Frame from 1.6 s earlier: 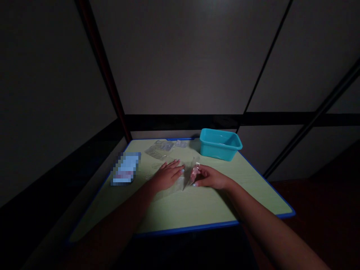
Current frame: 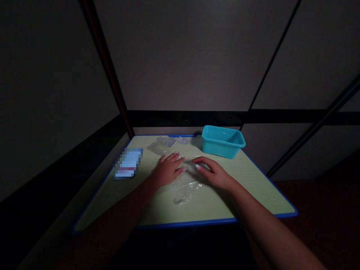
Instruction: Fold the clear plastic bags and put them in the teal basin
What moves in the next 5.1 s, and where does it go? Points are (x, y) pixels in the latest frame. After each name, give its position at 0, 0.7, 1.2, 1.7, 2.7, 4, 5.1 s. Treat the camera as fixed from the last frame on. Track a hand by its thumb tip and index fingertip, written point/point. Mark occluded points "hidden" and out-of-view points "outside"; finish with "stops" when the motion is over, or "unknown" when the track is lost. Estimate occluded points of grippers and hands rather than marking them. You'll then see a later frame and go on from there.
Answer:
left hand: (184, 169)/(185, 159) (184, 183)/(183, 160) (178, 204)/(185, 167) (183, 194)/(184, 164) (186, 186)/(185, 160) (183, 176)/(181, 161) (184, 204)/(188, 196)
right hand: (197, 168)/(191, 163) (191, 175)/(190, 160) (202, 189)/(197, 160) (202, 173)/(202, 156) (196, 179)/(196, 155) (193, 171)/(194, 157) (201, 161)/(200, 153)

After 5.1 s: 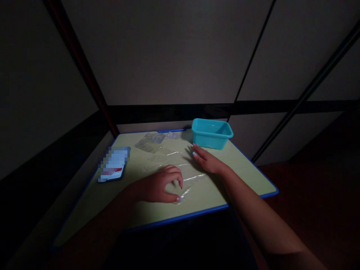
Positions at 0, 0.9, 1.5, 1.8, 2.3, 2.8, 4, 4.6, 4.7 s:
left hand: (178, 199)/(182, 191) (173, 193)/(184, 189) (174, 186)/(179, 186) (177, 179)/(178, 177) (172, 172)/(173, 168) (174, 160)/(174, 166) (174, 164)/(173, 167) stops
right hand: (193, 155)/(190, 146) (191, 156)/(190, 147) (191, 158)/(190, 149) (191, 158)/(187, 153) (194, 180)/(190, 171) (192, 173)/(195, 176) (199, 175)/(201, 174) (202, 176)/(203, 174) (202, 175)/(203, 174)

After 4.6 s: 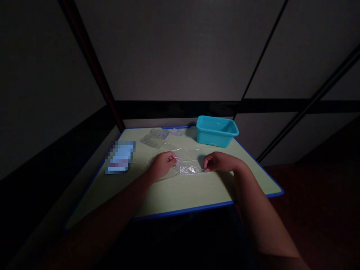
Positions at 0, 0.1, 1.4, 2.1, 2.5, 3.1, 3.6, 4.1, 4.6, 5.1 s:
left hand: (178, 160)/(177, 163) (178, 160)/(177, 163) (185, 167)/(187, 156) (186, 174)/(190, 160) (186, 174)/(189, 159) (180, 167)/(180, 153) unknown
right hand: (205, 173)/(206, 171) (205, 172)/(206, 171) (203, 171)/(204, 172) (203, 172)/(204, 171) (208, 172)/(212, 166) (188, 185)/(185, 166) (177, 188)/(180, 170) (196, 184)/(200, 167) (200, 183)/(203, 167) (202, 183)/(205, 167)

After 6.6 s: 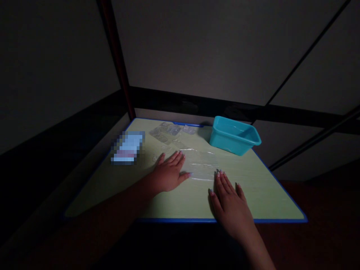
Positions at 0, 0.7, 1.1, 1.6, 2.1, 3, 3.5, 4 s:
clear plastic bag: (189, 163) (188, 163) (185, 163) (180, 165) stops
left hand: (191, 174)/(187, 158) (185, 163)/(181, 149) (182, 160)/(178, 148) (177, 152)/(170, 142) (174, 144)/(175, 137) (179, 152)/(181, 153) (179, 160)/(181, 159) (178, 160)/(182, 159)
right hand: (212, 192)/(217, 174) (209, 167)/(209, 155) (185, 146)/(190, 145) (182, 149)/(184, 147) (186, 147)/(185, 149) (193, 145)/(190, 147) (189, 146)/(191, 144) (184, 148)/(185, 137)

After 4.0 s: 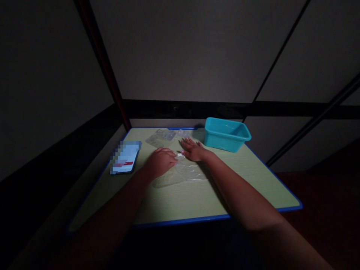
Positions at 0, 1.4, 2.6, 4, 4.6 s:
clear plastic bag: (180, 167) (180, 168) (181, 167) (187, 166) (189, 166)
left hand: (175, 164)/(179, 163) (179, 164)/(179, 153) (182, 166)/(180, 152) (183, 167)/(177, 151) (182, 171)/(180, 156)
right hand: (181, 152)/(181, 141) (181, 150)/(180, 141) (181, 149)/(179, 140) (204, 159)/(200, 146) (201, 167)/(197, 151)

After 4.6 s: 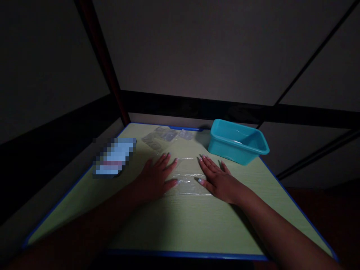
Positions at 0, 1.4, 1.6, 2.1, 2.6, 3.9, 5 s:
clear plastic bag: (186, 175) (178, 175) (179, 175) (180, 175) (183, 172) (181, 172) (182, 177)
left hand: (177, 181)/(178, 161) (160, 148)/(169, 154) (162, 150)/(171, 156) (169, 157)/(176, 163) (184, 189)/(190, 174) (188, 219)/(196, 198) (187, 205)/(196, 199)
right hand: (199, 180)/(198, 158) (213, 214)/(196, 193) (221, 239)/(198, 209) (214, 238)/(194, 198) (214, 240)/(194, 197) (216, 233)/(195, 194) (205, 194)/(204, 197)

